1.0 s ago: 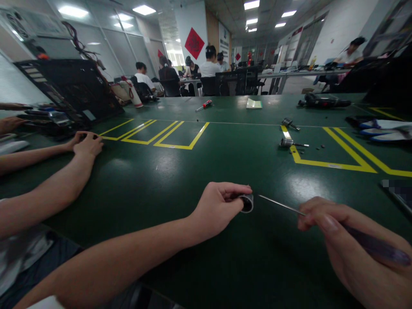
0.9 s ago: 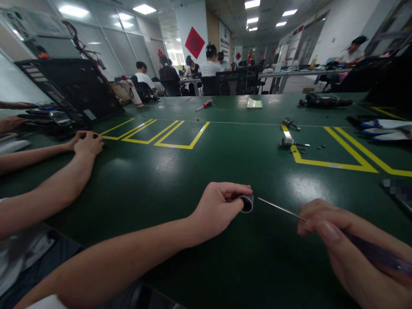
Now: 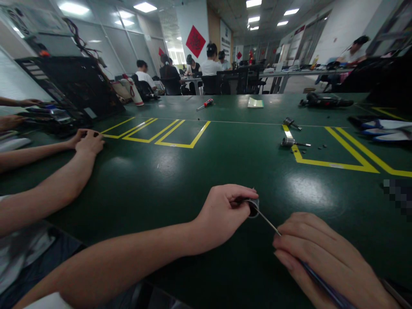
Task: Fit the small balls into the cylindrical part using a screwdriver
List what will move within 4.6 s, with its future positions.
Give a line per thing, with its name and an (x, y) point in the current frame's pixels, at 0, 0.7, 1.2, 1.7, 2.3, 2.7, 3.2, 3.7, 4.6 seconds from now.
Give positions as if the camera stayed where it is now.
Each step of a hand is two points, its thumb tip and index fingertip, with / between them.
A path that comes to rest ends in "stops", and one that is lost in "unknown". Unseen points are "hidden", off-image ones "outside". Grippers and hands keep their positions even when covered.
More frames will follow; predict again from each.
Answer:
purple-handled screwdriver: (303, 262) (305, 131) (292, 143) (272, 186) (322, 199) (333, 206) (318, 200) (337, 252) (315, 205)
metal cylindrical part with shaft: (251, 207) (205, 130) (204, 133) (204, 137) stops
metal cylindrical part with shaft: (289, 142) (289, 142) (280, 141) (257, 186) (244, 190) (255, 166) (258, 180) (266, 193) (256, 192)
left hand: (249, 207)/(261, 198) (203, 132)/(205, 128) (215, 135)/(216, 127) (254, 198)/(263, 182) (245, 202)/(243, 190) (250, 172)/(249, 163) (256, 191)/(258, 174) (265, 204)/(265, 186) (255, 195)/(257, 185)
right hand: (289, 253)/(280, 258) (293, 132)/(295, 131) (282, 144)/(283, 142) (264, 189)/(259, 183) (306, 202)/(292, 198) (308, 205)/(306, 220) (308, 189)/(301, 201) (307, 248)/(292, 227) (306, 201)/(295, 205)

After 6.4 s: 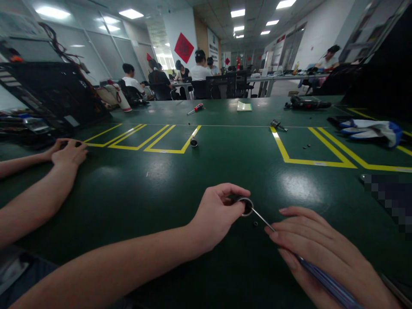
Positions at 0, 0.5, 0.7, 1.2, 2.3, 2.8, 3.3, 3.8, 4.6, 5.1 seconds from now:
purple-handled screwdriver: (303, 262) (309, 219) (302, 220) (329, 245) (311, 241) (253, 145) (248, 153) (248, 157) (242, 157) (248, 159)
metal cylindrical part with shaft: (245, 207) (243, 201) (242, 200) (245, 202) (238, 186) (221, 146) (224, 154) (227, 159) (224, 156) (224, 157)
small ring-shaped metal ball: (256, 224) (256, 224) (256, 224) (255, 205) hidden hidden hidden hidden hidden hidden
left hand: (250, 204)/(252, 195) (247, 208)/(246, 189) (248, 208)/(246, 189) (247, 208)/(247, 192) (245, 197)/(245, 177) (223, 152)/(222, 143) (232, 159)/(229, 154) (232, 162)/(230, 162) (226, 156)/(226, 158) (228, 157)/(227, 159)
right hand: (284, 253)/(264, 240) (292, 215)/(287, 231) (285, 215)/(281, 231) (305, 242)/(289, 234) (287, 240)/(275, 225) (253, 142)/(254, 144) (248, 150)/(245, 154) (242, 157)/(240, 163) (244, 153)/(240, 159) (240, 157)/(239, 161)

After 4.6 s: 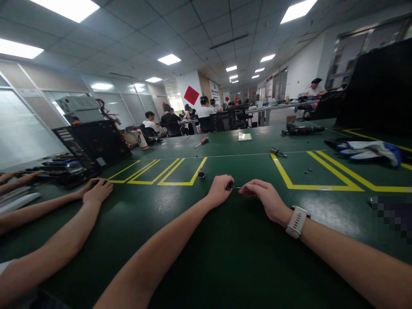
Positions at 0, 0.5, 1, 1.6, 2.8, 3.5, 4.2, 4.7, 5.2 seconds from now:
purple-handled screwdriver: (245, 188) (250, 190) (247, 186) (246, 187) (246, 187) (251, 187) (254, 189) stops
left hand: (232, 186)/(232, 188) (234, 187)/(233, 189) (236, 187)/(233, 187) (236, 189)/(233, 188) (234, 187)/(232, 187) (233, 186)/(232, 186) (233, 188)/(233, 187) (238, 194)/(237, 192) (231, 187)/(231, 182)
right hand: (245, 184)/(243, 189) (243, 188)/(243, 192) (249, 181)/(245, 185) (248, 182)/(246, 187) (249, 183)/(247, 187) (252, 181)/(251, 186) (251, 186)/(250, 190) (253, 187)/(251, 191) (254, 183)/(252, 189)

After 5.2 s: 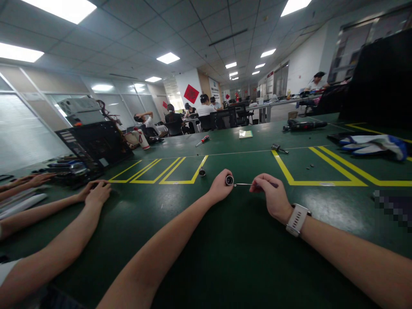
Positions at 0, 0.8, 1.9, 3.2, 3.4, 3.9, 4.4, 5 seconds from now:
right hand: (255, 180)/(253, 186) (258, 177)/(256, 184) (247, 183)/(245, 189) (249, 180)/(247, 184) (250, 179)/(248, 183) (254, 179)/(254, 184) (252, 181)/(251, 185) (255, 176)/(252, 182)

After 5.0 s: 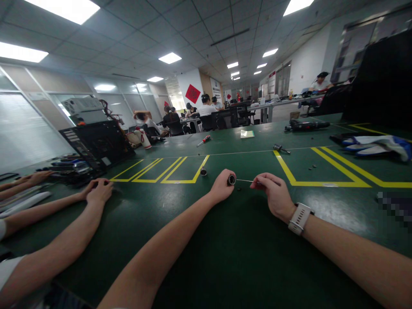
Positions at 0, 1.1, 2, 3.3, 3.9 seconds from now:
purple-handled screwdriver: (257, 182) (250, 186) (249, 186) (251, 185) (261, 180)
right hand: (257, 176)/(254, 182) (248, 183)/(244, 188) (248, 182)/(246, 187) (252, 180)/(251, 184) (253, 179)/(253, 179)

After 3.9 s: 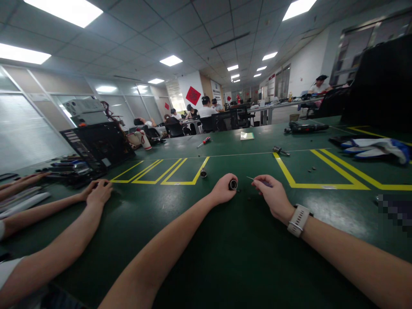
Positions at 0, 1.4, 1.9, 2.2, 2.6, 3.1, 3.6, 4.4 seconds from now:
purple-handled screwdriver: (261, 182) (254, 184) (246, 178) (243, 175) (238, 172) (233, 173) (276, 161) (297, 159)
metal cylindrical part with shaft: (204, 174) (204, 174) (204, 174) (204, 174) (204, 174) (202, 173) (203, 173) (213, 177)
metal cylindrical part with shaft: (233, 185) (231, 184) (235, 186) (233, 186) (230, 185) (252, 176) (271, 169) (290, 168)
left hand: (233, 190)/(237, 184) (231, 188)/(236, 182) (233, 191)/(239, 186) (231, 192)/(240, 184) (216, 179)/(223, 173) (201, 174)/(203, 169) (200, 176)/(203, 171) (215, 181)/(215, 177)
right hand: (253, 180)/(253, 180) (249, 186)/(246, 184) (237, 189)/(237, 184) (234, 188)/(235, 183) (227, 188)/(233, 183) (231, 186)/(231, 185) (272, 171)/(273, 172) (289, 169)/(292, 169)

